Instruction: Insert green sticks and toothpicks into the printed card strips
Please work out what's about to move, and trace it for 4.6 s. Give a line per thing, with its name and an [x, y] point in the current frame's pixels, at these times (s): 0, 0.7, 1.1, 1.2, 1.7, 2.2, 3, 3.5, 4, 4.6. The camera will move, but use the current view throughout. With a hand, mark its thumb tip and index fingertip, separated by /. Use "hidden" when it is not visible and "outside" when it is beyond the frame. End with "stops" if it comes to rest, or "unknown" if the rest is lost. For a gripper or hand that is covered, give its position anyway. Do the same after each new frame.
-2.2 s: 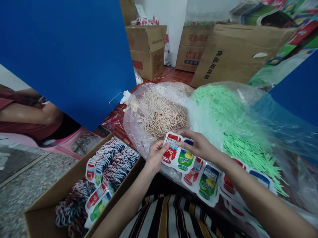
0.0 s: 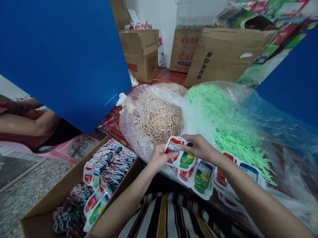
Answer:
red and green soda-print card pouch: [180, 153] [182, 155] [181, 150] [182, 150] [186, 152] [190, 154] [192, 155] [195, 157] [199, 157] [205, 159]
left hand: [180, 154]/[177, 152] [180, 154]/[177, 152] [182, 156]/[179, 150] [183, 155]/[180, 150] [190, 152]/[186, 149] [196, 155]/[192, 152] [197, 156]/[191, 154] [200, 158]/[194, 155] [205, 160]/[198, 156] [211, 161]/[204, 158]
right hand: [177, 147]/[175, 143] [179, 148]/[182, 151] [184, 146]/[183, 146] [186, 145]/[186, 147] [192, 148]/[198, 153] [196, 150]/[201, 155] [255, 143]/[253, 146] [239, 151]/[241, 148] [250, 154]/[255, 160] [253, 152]/[255, 155]

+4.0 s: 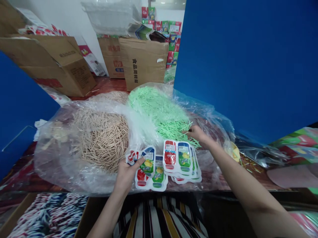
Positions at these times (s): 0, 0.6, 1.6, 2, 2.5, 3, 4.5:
red and green soda-print card pouch: [141, 159] [146, 158] [150, 161] [152, 161] [155, 163] [154, 161] [167, 167]
small bunch of green sticks: hidden hidden [187, 129] [190, 126] [172, 135] [164, 141] hidden
left hand: [145, 159]/[141, 157] [149, 158]/[147, 156] [154, 159]/[151, 157] [155, 159]/[153, 158] [158, 159]/[156, 158] [155, 157]/[155, 155] [168, 171]/[164, 169]
right hand: [183, 133]/[187, 136] [183, 130]/[185, 132] [181, 127]/[182, 130] [187, 123]/[187, 124] [172, 132]/[170, 135] [161, 144]/[156, 140] [176, 167]/[172, 161]

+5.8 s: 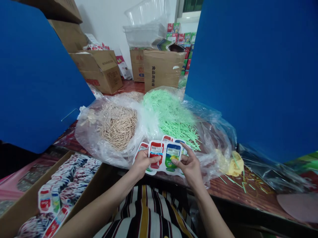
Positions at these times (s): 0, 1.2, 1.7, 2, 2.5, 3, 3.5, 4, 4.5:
red and green soda-print card pouch: [164, 155] [171, 148] stops
red and green soda-print card pouch: [148, 159] [148, 159] [148, 159] [148, 159] [137, 158] [126, 149] [119, 147] [106, 153] [106, 150]
left hand: [163, 158]/[161, 155] [140, 139]/[140, 140] [141, 156]/[136, 152] [135, 153]/[136, 154] [124, 148]/[128, 151] [115, 143]/[117, 147] [109, 142]/[111, 145] [97, 141]/[101, 142] [96, 139]/[101, 139]
right hand: [173, 159]/[180, 143] [185, 149]/[188, 144] [153, 157]/[148, 152] [144, 155]/[140, 150] [136, 143]/[138, 137] [120, 137]/[124, 140] [111, 133]/[114, 138] [121, 130]/[118, 129] [122, 127]/[121, 127]

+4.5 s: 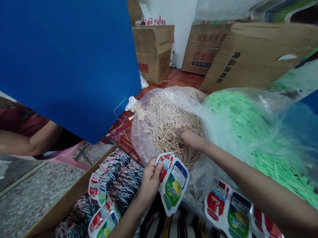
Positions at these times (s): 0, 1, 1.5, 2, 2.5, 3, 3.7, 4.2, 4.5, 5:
red and green soda-print card pouch: [170, 179] [170, 167] [164, 173] [165, 173] [165, 171] [168, 172] [165, 165] [155, 165] [160, 168] [161, 166]
left hand: [163, 163]/[166, 161] [158, 161]/[159, 157] [156, 164]/[157, 163] [157, 164]/[158, 165] [160, 164]/[160, 163] [164, 168]/[164, 166] [161, 161]/[161, 158] [151, 160]/[152, 156] [154, 161]/[156, 160] [155, 159]/[156, 157]
right hand: [180, 140]/[179, 139] [172, 134]/[176, 137] [172, 142]/[173, 137] [172, 140]/[172, 128] [178, 136]/[181, 138] [178, 141]/[178, 143] [180, 130]/[181, 135] unknown

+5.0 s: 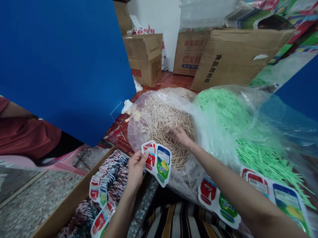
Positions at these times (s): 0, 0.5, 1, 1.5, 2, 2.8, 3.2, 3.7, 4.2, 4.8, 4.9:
red and green soda-print card pouch: [157, 161] [156, 161] [159, 162] [169, 162] [181, 163] [183, 161] [180, 156] [181, 155] [179, 158] [187, 163] [189, 164]
small bunch of wooden toothpicks: hidden hidden hidden [183, 125] [185, 124] [180, 133] hidden hidden hidden hidden hidden
left hand: [149, 152]/[150, 151] [149, 153]/[150, 152] [151, 153]/[152, 154] [161, 153]/[162, 153] [173, 151]/[174, 153] [173, 151]/[173, 150] [173, 148]/[172, 147] [173, 148]/[172, 148] [169, 147]/[170, 151] [186, 161]/[182, 157] [188, 162]/[185, 158]
right hand: [172, 127]/[168, 132] [168, 135]/[167, 137] [170, 136]/[168, 132] [179, 123]/[177, 128] [184, 123]/[184, 121] [180, 134]/[179, 133] [181, 127]/[173, 124] [191, 122]/[181, 116] [175, 151]/[172, 145] [185, 153]/[179, 142] [186, 154]/[181, 138]

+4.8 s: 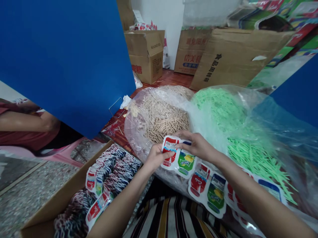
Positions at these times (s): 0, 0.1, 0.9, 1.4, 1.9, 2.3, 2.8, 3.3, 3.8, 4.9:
red and green soda-print card pouch: [178, 155] [180, 157] [199, 180] [217, 214] [219, 188] [213, 185] [199, 189] [194, 176] [194, 178] [208, 165]
left hand: [177, 154]/[175, 150] [179, 155]/[177, 152] [196, 180]/[194, 180] [201, 212]/[210, 212] [209, 185]/[213, 186] [204, 176]/[197, 177] [188, 178]/[183, 182] [187, 172]/[181, 172] [186, 172]/[180, 169] [196, 166]/[205, 164]
right hand: [176, 146]/[172, 136] [178, 147]/[174, 133] [214, 184]/[205, 180] outside/[228, 232] [236, 201]/[233, 195] [231, 182]/[215, 177] [203, 180]/[205, 184] [201, 164]/[194, 167] [200, 155]/[197, 157] [229, 175]/[218, 172]

